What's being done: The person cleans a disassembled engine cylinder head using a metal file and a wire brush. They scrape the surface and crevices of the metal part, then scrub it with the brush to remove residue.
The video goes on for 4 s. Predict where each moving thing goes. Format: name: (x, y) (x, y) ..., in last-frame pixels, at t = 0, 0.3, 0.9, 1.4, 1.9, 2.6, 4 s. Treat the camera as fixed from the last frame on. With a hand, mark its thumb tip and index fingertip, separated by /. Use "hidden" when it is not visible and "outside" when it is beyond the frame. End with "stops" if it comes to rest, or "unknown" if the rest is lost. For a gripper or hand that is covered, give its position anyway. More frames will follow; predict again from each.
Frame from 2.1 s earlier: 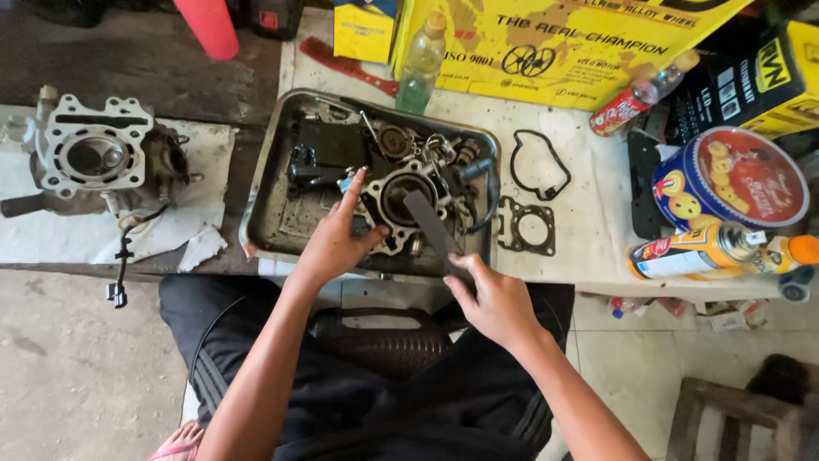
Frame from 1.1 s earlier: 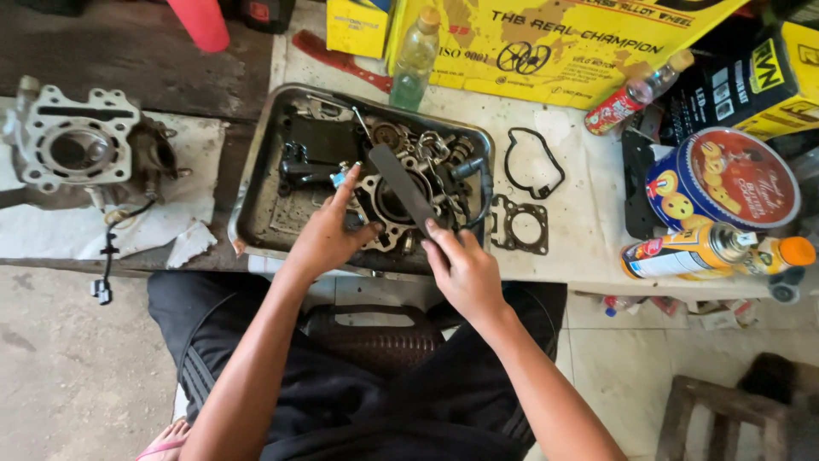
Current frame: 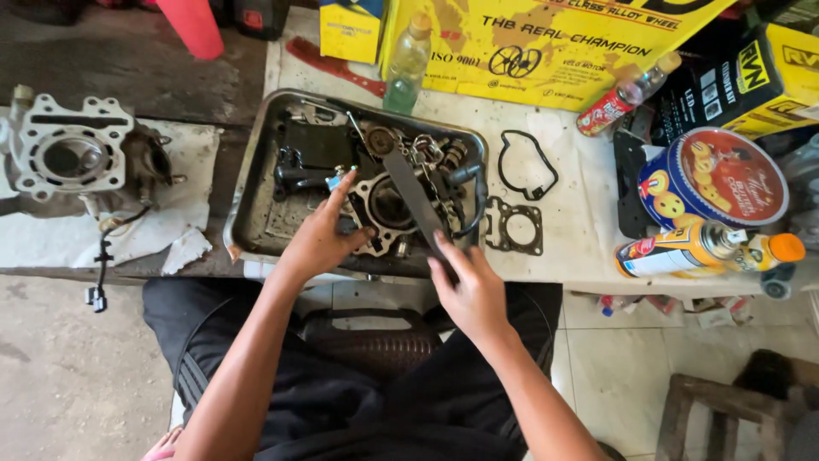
long dark wire brush: (418, 207) (419, 190) (428, 211) (417, 190) (425, 209) (413, 229) (434, 232)
right hand: (432, 259)/(433, 235) (425, 243)/(432, 234) (430, 261)/(443, 254) (420, 242)/(435, 235) (425, 261)/(439, 251) (419, 278)/(434, 274) (444, 281)/(456, 272)

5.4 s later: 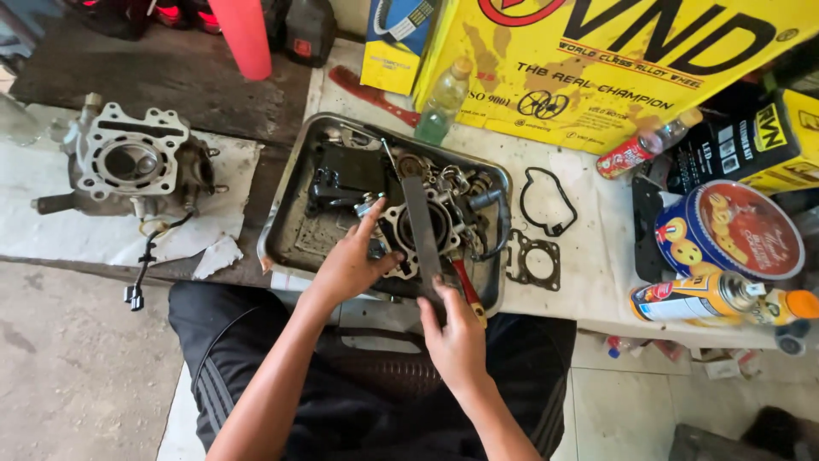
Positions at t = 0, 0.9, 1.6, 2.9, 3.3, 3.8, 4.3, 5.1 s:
long dark wire brush: (424, 243) (402, 221) (426, 223) (447, 255) (449, 257) (447, 250) (435, 223) (381, 245)
silver engine cylinder block: (420, 228) (416, 224) (415, 225) (424, 235) (430, 237) (426, 233) (402, 237) (398, 229)
left hand: (403, 259)/(385, 196) (397, 259)/(364, 189) (399, 260)/(354, 189) (409, 271)/(374, 193) (414, 272)/(369, 193) (418, 271)/(360, 192) (417, 265)/(361, 194) (391, 269)/(342, 206)
right hand: (418, 299)/(428, 286) (404, 278)/(412, 261) (422, 279)/(429, 267) (450, 313)/(467, 296) (450, 315)/(469, 297) (450, 310)/(459, 289) (423, 209)/(430, 211) (371, 241)/(382, 234)

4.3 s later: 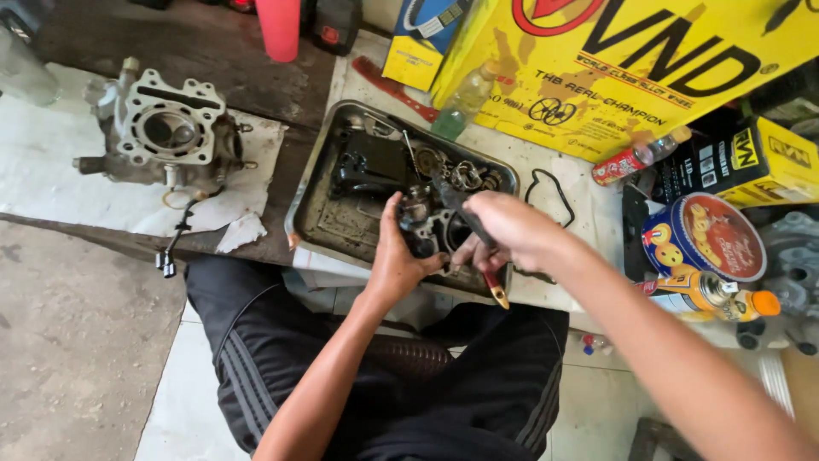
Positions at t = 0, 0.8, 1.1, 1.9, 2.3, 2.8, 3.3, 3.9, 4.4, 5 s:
long dark wire brush: (471, 219) (423, 235) (420, 240) (423, 242) (418, 247) (521, 264) (464, 252) (405, 244) (441, 227) (459, 210)
left hand: (450, 258)/(399, 189) (416, 262)/(376, 199) (411, 259)/(375, 206) (409, 271)/(377, 211) (399, 266)/(375, 212) (428, 267)/(367, 207) (433, 256)/(362, 198) (405, 249)/(368, 194) (425, 271)/(387, 208) (421, 268)/(388, 200)
right hand: (464, 205)/(464, 209) (418, 230)/(421, 226) (410, 251)/(415, 245) (419, 256)/(421, 249) (408, 277)/(414, 263) (518, 309)/(510, 273) (466, 284)/(457, 263) (396, 258)/(404, 255) (442, 248)/(441, 235) (473, 245)/(469, 221)

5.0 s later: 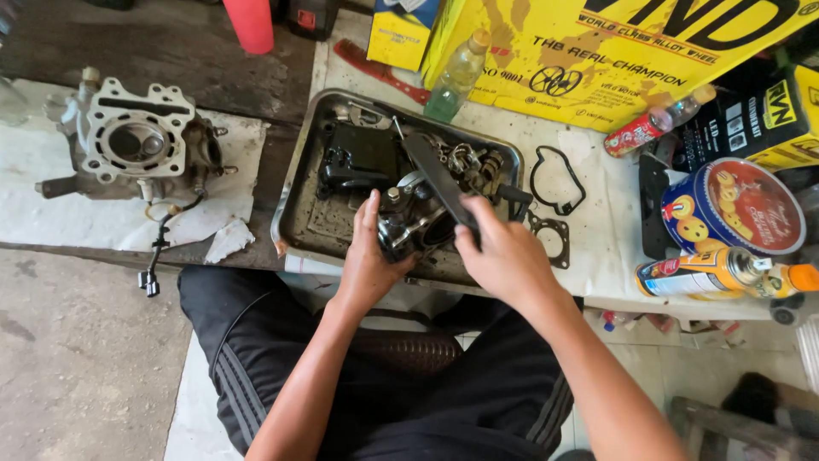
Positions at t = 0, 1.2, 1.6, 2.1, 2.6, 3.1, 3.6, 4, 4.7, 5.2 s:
long dark wire brush: (447, 192) (443, 238) (453, 221) (431, 249) (476, 179) (493, 171) (475, 171) (474, 197) (435, 226) (440, 260)
silver engine cylinder block: (420, 215) (417, 210) (412, 207) (418, 204) (414, 203) (411, 204) (403, 205) (408, 211) (412, 224) (415, 227)
left hand: (415, 255)/(373, 186) (409, 259)/(359, 191) (410, 250)/(360, 181) (416, 249)/(352, 177) (415, 243)/(362, 191) (414, 249)/(349, 184) (417, 246)/(352, 198) (428, 261)/(343, 204) (406, 269)/(374, 212) (405, 278)/(382, 193)
right hand: (464, 230)/(459, 204) (456, 298)/(459, 268) (456, 276)/(462, 246) (465, 303)/(455, 258) (488, 242)/(499, 209) (482, 202)/(488, 198) (473, 192)/(475, 191) (473, 235)/(481, 222) (417, 280)/(446, 256) (425, 319)/(452, 296)

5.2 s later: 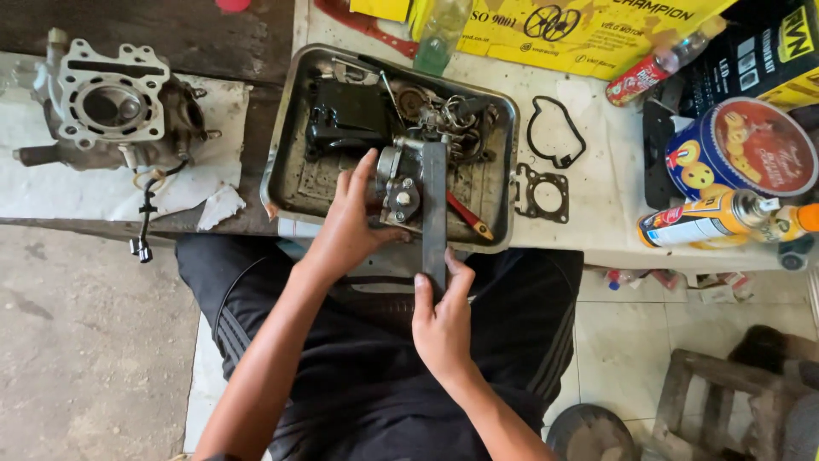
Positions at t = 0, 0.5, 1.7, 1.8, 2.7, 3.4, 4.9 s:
long dark wire brush: (434, 220) (441, 229) (439, 214) (441, 230) (457, 180) (453, 161) (457, 193)
silver engine cylinder block: (408, 187) (412, 191) (417, 192) (417, 191) (432, 174) stops
left hand: (400, 241)/(372, 152) (400, 249)/(412, 133) (407, 243)/(415, 131) (409, 244)/(415, 134) (432, 227)/(420, 116) (437, 225)/(419, 119) (430, 223)/(424, 124)
right hand: (420, 281)/(448, 257) (427, 290)/(451, 259) (422, 274)/(448, 248) (430, 295)/(458, 268) (450, 242)/(471, 217) (448, 212)/(466, 190) (448, 255)/(474, 232)

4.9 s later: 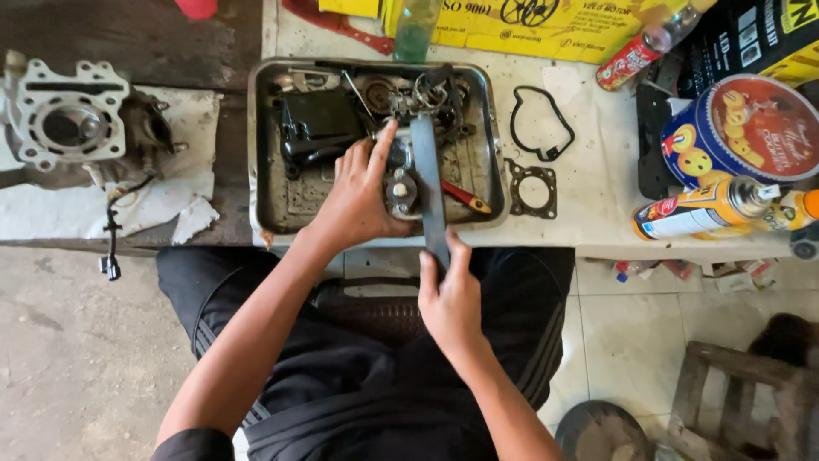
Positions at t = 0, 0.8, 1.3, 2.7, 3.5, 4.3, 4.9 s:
long dark wire brush: (431, 195) (431, 197) (440, 226) (453, 223) (431, 192) (429, 173) (429, 171)
right hand: (425, 260)/(451, 235) (427, 261)/(448, 236) (441, 280)/(459, 256) (477, 256)/(442, 238) (434, 247)/(437, 226) (431, 225)/(432, 206) (431, 223)/(437, 204)

